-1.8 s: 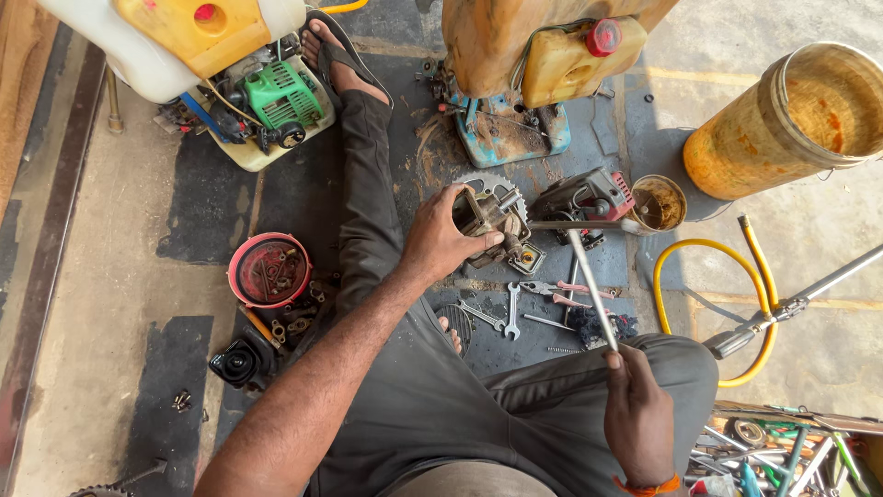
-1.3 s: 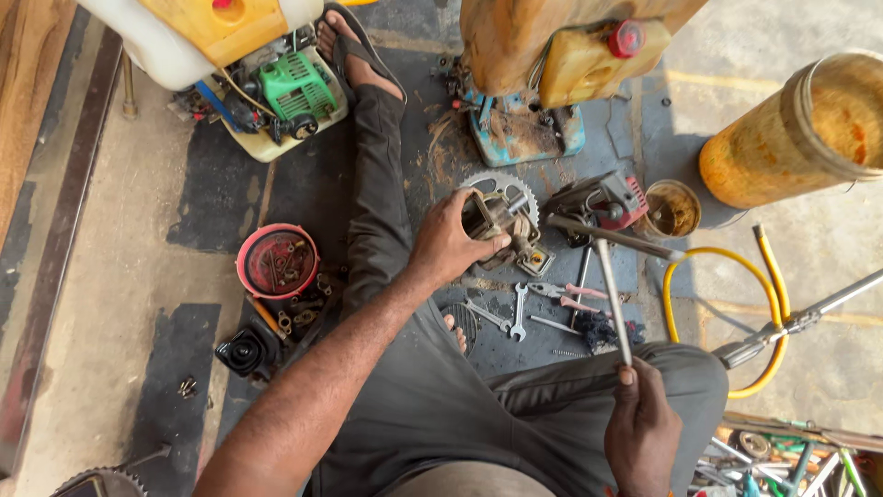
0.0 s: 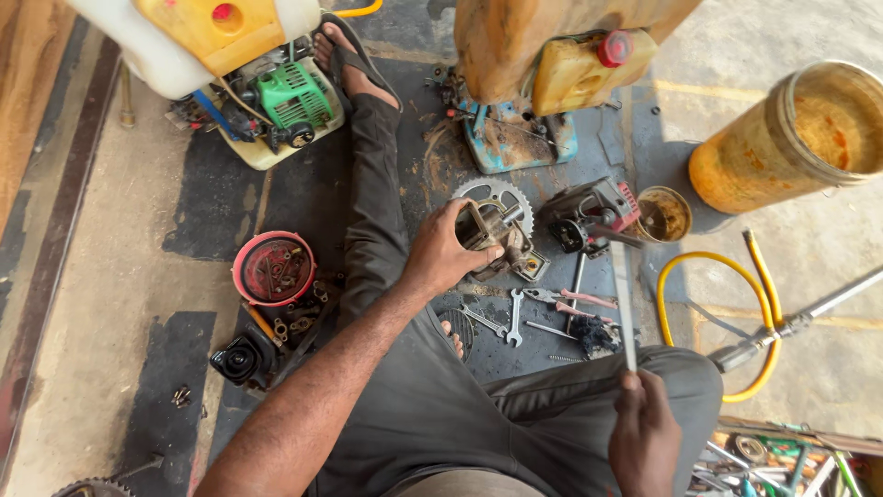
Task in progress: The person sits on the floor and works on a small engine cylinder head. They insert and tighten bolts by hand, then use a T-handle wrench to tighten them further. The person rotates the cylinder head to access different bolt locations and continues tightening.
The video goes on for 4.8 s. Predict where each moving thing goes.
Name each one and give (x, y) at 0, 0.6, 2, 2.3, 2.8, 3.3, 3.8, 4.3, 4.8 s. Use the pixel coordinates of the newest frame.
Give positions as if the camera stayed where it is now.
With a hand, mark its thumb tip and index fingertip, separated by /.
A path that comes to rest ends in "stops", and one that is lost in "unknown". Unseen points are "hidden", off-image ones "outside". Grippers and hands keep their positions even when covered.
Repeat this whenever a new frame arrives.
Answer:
metal T-handle wrench: (624, 297) (579, 298) (561, 319) (561, 314) (584, 337) (586, 300) (576, 302) (628, 301) (564, 303)
metal engine head housing with shafts and gear: (487, 228) (495, 225) (472, 261) (472, 251) (468, 255) (472, 250) (478, 253) stops
metal gear housing cover: (517, 250) (526, 244) (500, 249) (499, 240) (499, 243) (504, 240) (507, 240) stops
left hand: (501, 250)/(468, 199) (504, 251)/(478, 196) (451, 235)/(473, 267) (443, 234)/(471, 262) (443, 237)/(472, 262) (443, 235)/(472, 264) (447, 237)/(472, 269) (448, 234)/(476, 265) (455, 233)/(481, 264)
right hand: (629, 381)/(625, 380) (600, 379)/(594, 379) (617, 393)/(620, 378) (610, 380)/(612, 370) (627, 376)/(628, 361) (622, 371)/(624, 360) (618, 369)/(623, 360) (657, 367)/(653, 363) (595, 379)/(590, 388)

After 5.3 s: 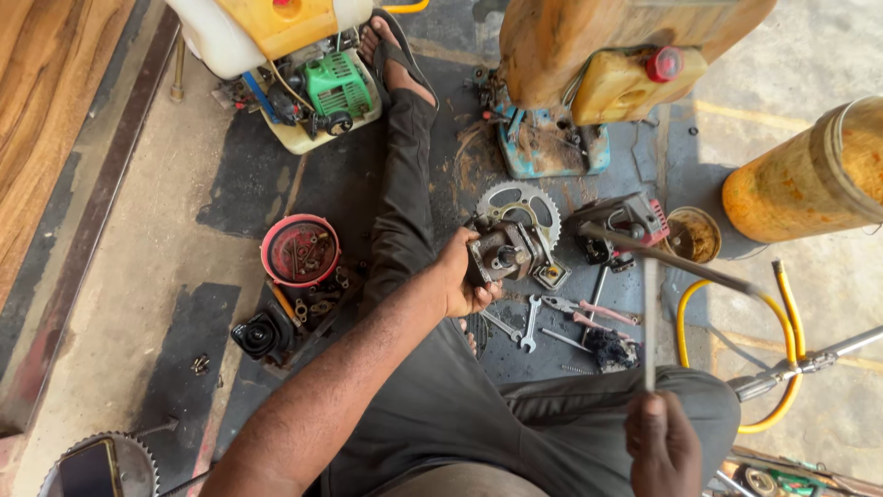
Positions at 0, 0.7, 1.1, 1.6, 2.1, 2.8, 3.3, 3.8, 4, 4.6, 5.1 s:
metal T-handle wrench: (650, 311) (637, 312) (692, 301) (821, 382) hidden hidden (682, 247) (570, 262) (592, 251) (881, 317) (735, 332)
metal engine head housing with shafts and gear: (498, 255) (498, 257) (495, 259) (479, 252) (485, 228) (499, 196) (510, 213) (507, 215) (517, 204) (472, 201) (475, 211)
metal gear housing cover: (533, 246) (530, 246) (532, 253) (538, 244) (561, 228) (541, 210) (532, 232) (533, 235) (543, 229) (531, 226) (531, 226)
left hand: (475, 231)/(500, 267) (473, 237)/(497, 266) (475, 237)/(490, 277) (472, 224)/(491, 242) (495, 198)/(503, 188) (513, 187)/(493, 156) (512, 239)/(501, 190) (509, 237)/(495, 190) (516, 239)/(501, 187) (464, 183)/(457, 183) (441, 177)/(469, 181)
right hand: (649, 399)/(624, 410) (644, 391)/(625, 396) (679, 392)/(660, 399) (779, 459)/(760, 457) (659, 425)/(659, 435) (702, 403)/(693, 418) (683, 351)/(670, 347) (593, 333)/(594, 331) (605, 335)/(594, 342) (830, 389)/(820, 388) (720, 407)/(725, 413)

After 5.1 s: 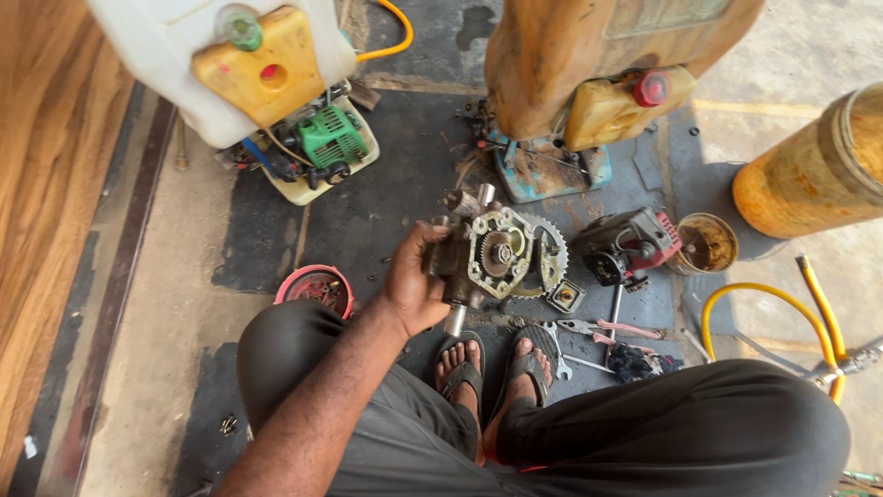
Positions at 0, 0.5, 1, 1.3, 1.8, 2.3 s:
metal T-handle wrench: (764, 349) (672, 360) stops
metal engine head housing with shafts and gear: (477, 257) (471, 267) (483, 299) (467, 315) (468, 327) (454, 302)
left hand: (440, 227)/(468, 227) (429, 240)/(463, 242) (450, 262)/(477, 274) (441, 281)/(472, 296) (441, 282)/(449, 303) (422, 212)/(408, 211)
right hand: (760, 419)/(766, 423) (826, 396)/(840, 393) (496, 375)/(536, 249) (457, 363)/(504, 272) (448, 358)/(496, 293) (427, 323)/(462, 276)

